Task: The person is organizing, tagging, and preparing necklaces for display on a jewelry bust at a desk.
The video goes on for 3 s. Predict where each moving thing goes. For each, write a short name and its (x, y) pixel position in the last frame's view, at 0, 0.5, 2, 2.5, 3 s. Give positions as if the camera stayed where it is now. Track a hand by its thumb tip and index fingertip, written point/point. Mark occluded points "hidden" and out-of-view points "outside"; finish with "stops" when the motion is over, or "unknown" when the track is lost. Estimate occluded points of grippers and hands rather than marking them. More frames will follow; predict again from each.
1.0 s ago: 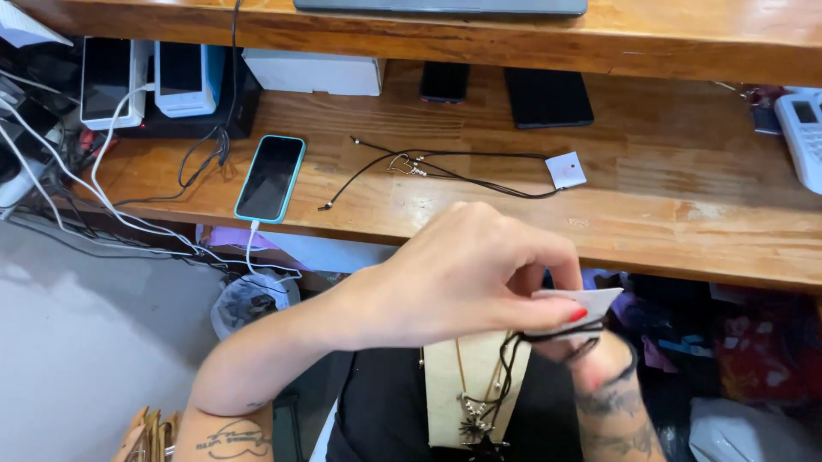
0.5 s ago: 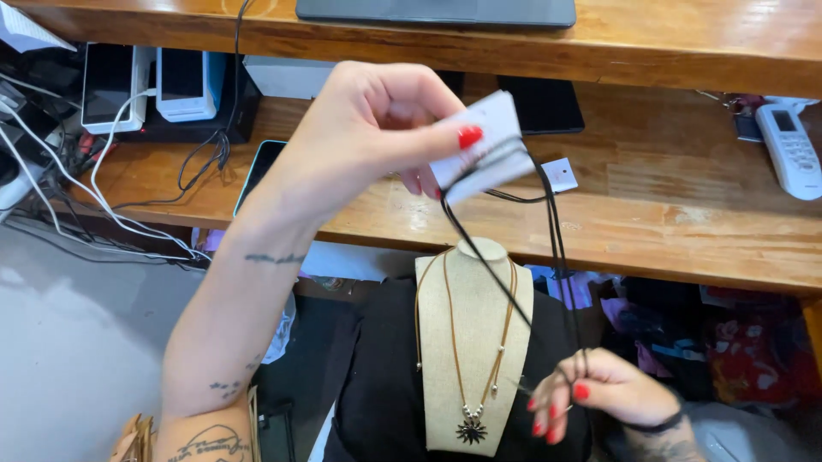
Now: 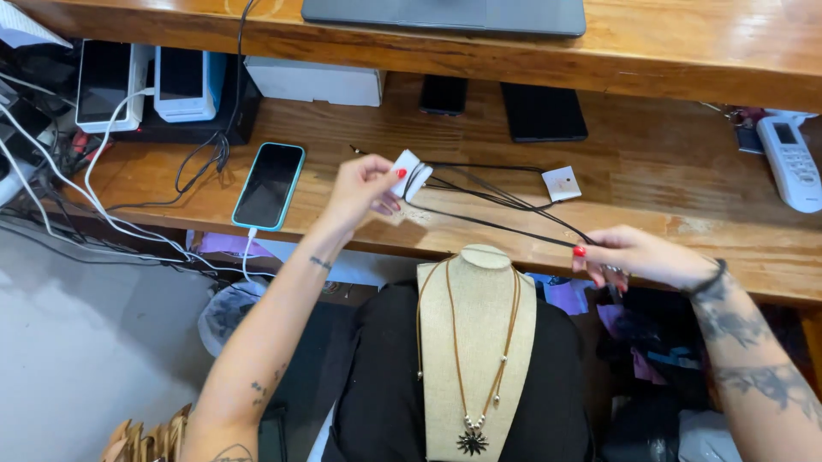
black cord starfish necklace with white tag: (495, 217) (462, 212) (449, 211) stops
brown cord necklace with sun pendant: (473, 366) (473, 366) (477, 364) (468, 365) (521, 378)
left hand: (400, 176)/(404, 176) (377, 190)/(373, 189) (471, 243)/(477, 224) (476, 257)/(481, 224) (498, 416)/(531, 428)
right hand: (578, 254)/(577, 275) (527, 242)/(536, 245) (470, 248)/(467, 217) (498, 267)/(491, 269) (591, 291)/(585, 303)

